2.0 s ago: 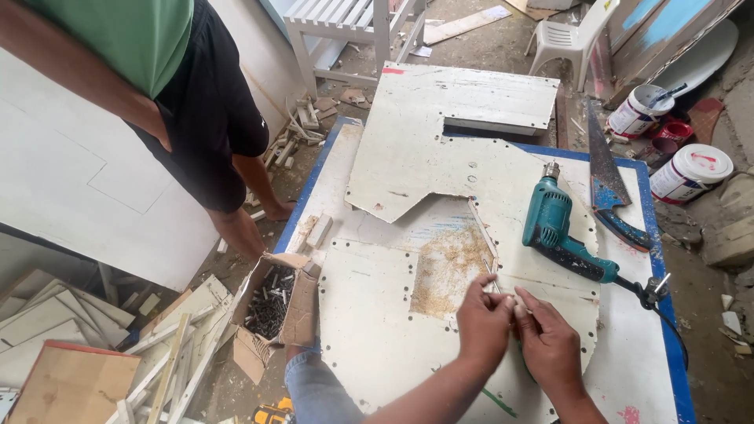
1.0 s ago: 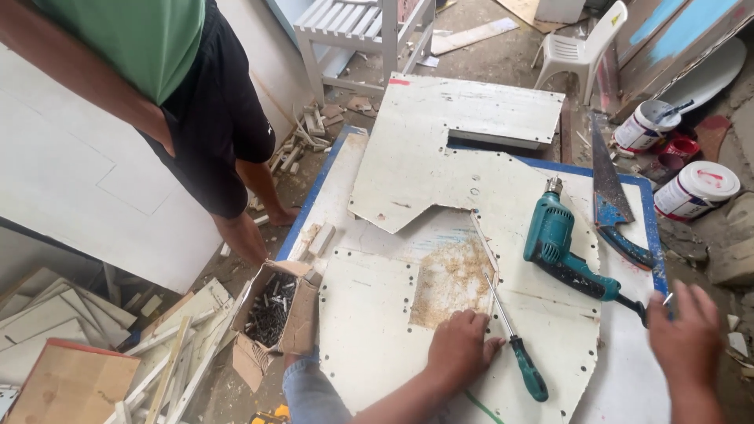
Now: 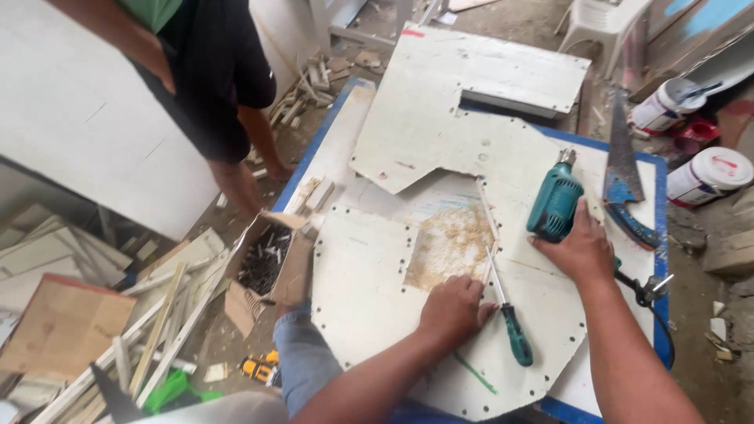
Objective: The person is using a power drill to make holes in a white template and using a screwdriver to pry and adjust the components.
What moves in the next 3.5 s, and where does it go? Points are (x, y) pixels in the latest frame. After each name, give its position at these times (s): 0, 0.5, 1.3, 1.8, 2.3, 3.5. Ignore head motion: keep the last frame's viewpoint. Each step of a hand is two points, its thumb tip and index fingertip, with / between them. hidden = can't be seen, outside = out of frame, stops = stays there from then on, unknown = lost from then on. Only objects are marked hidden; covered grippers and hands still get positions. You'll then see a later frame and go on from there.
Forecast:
teal power drill: (557, 207) (560, 202) (650, 325) (639, 331) (634, 335) (650, 318)
green-handled screwdriver: (508, 310) (513, 320) (471, 227) (476, 235) (489, 244) (526, 193)
white wooden number 5 template: (489, 177) (489, 177) (489, 177) (489, 177) (489, 177) (555, 138)
left hand: (498, 305)/(479, 294) (536, 333)/(510, 309) (481, 252)/(478, 244) (476, 267)/(483, 258) (484, 273)/(493, 264) (562, 196)/(539, 193)
right hand: (532, 238)/(587, 197) (536, 232)/(589, 190) (620, 359)/(687, 323) (609, 365)/(663, 321) (605, 367)/(628, 349) (631, 336)/(674, 297)

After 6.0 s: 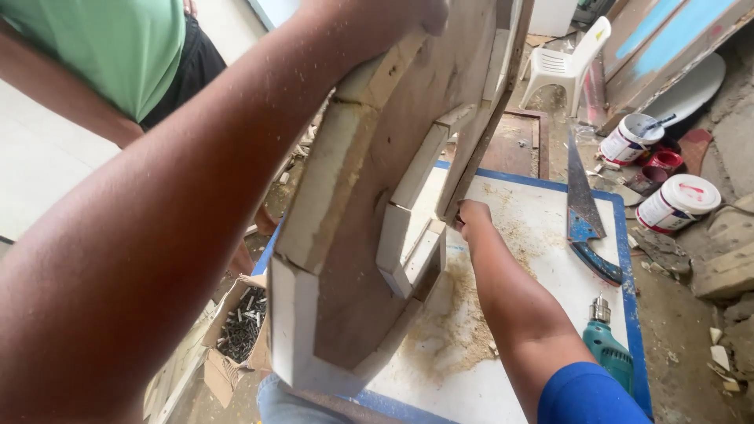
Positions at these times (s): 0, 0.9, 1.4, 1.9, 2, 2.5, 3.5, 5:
green-handled screwdriver: hidden hidden (242, 118) (284, 122) (288, 122) (402, 187) (471, 204) (408, 229)
white wooden number 5 template: (412, 130) (348, 96) (432, 135) (456, 135) (462, 137) (506, 142) (580, 221) (553, 226)
right hand: (454, 206)/(452, 205) (500, 174)/(487, 179) (586, 207)/(599, 196) (627, 227)/(654, 200) (639, 235)/(670, 205) (717, 294)/outside (633, 374)/(673, 387) (644, 372)/(686, 383)

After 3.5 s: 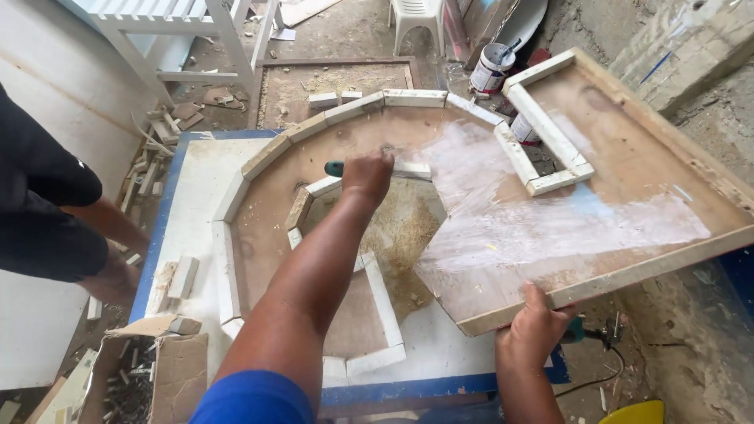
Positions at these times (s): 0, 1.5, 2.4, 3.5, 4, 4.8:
green-handled screwdriver: (359, 168) (303, 212) (312, 350) (307, 354) (309, 352) (404, 317)
white wooden number 5 template: (459, 159) (441, 166) (339, 174) (337, 194) stops
left hand: (376, 169)/(379, 175) (294, 232)/(304, 237) (330, 359)/(299, 342) (332, 354)/(311, 355) (333, 360)/(305, 357) (373, 360)/(368, 336)
right hand: (528, 285)/(558, 284) (536, 279)/(566, 276) (467, 159)/(470, 130) (443, 195)/(460, 187) (437, 227)/(447, 197) (407, 354)/(405, 316)

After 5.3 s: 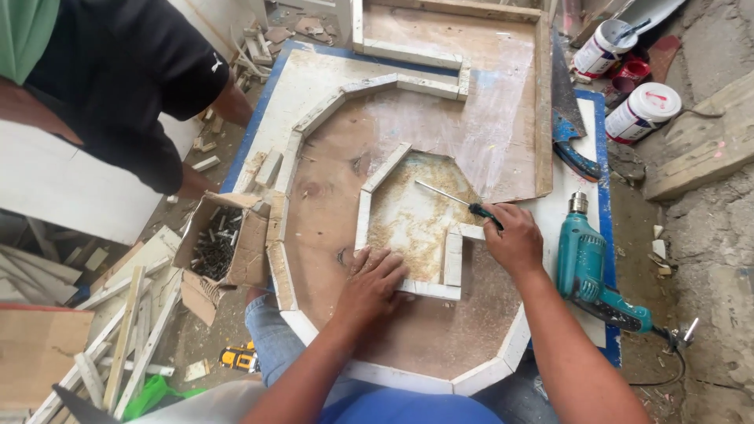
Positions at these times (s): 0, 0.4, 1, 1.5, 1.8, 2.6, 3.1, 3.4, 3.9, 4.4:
left hand: (407, 297)/(405, 271) (226, 261)/(222, 258) (220, 333)/(195, 337) (67, 288)/(34, 320) (344, 225)/(324, 190) (364, 239)/(363, 193) (365, 240)/(367, 195) (367, 238)/(366, 197) (322, 208)/(311, 181) (121, 160)/(75, 124)
right hand: (489, 222)/(484, 207) (486, 220)/(484, 208) (487, 220)/(485, 208) (487, 223)/(485, 210) (483, 221)/(486, 213) (533, 197)/(535, 195) (533, 199)/(537, 184) (521, 200)/(542, 182) (513, 202)/(513, 196) (516, 194)/(517, 194)

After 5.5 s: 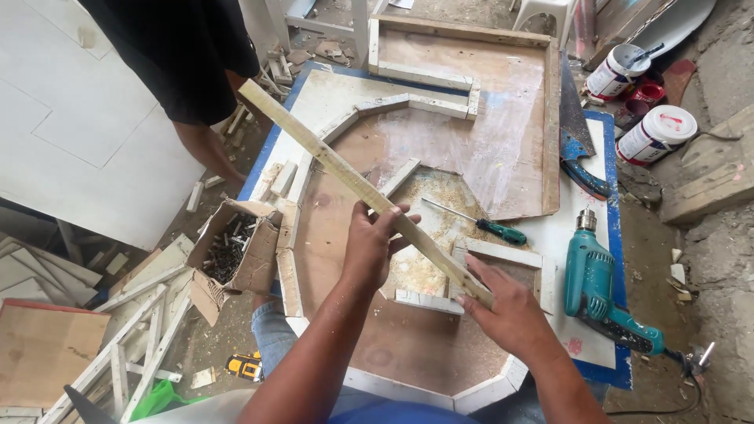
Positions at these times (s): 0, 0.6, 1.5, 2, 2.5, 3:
long pale wooden strip: (365, 192) (388, 208) (566, 166) (568, 144) (564, 135) (560, 138)
left hand: (397, 205)/(385, 200) (400, 231)/(393, 225) (400, 140)/(394, 133) (418, 145)/(411, 150) (418, 150)/(417, 148) (417, 147)/(417, 146)
right hand: (461, 299)/(466, 253) (467, 341)/(465, 304) (577, 217)/(563, 185) (579, 188)/(566, 169) (513, 176)/(509, 151) (492, 177)/(483, 158)

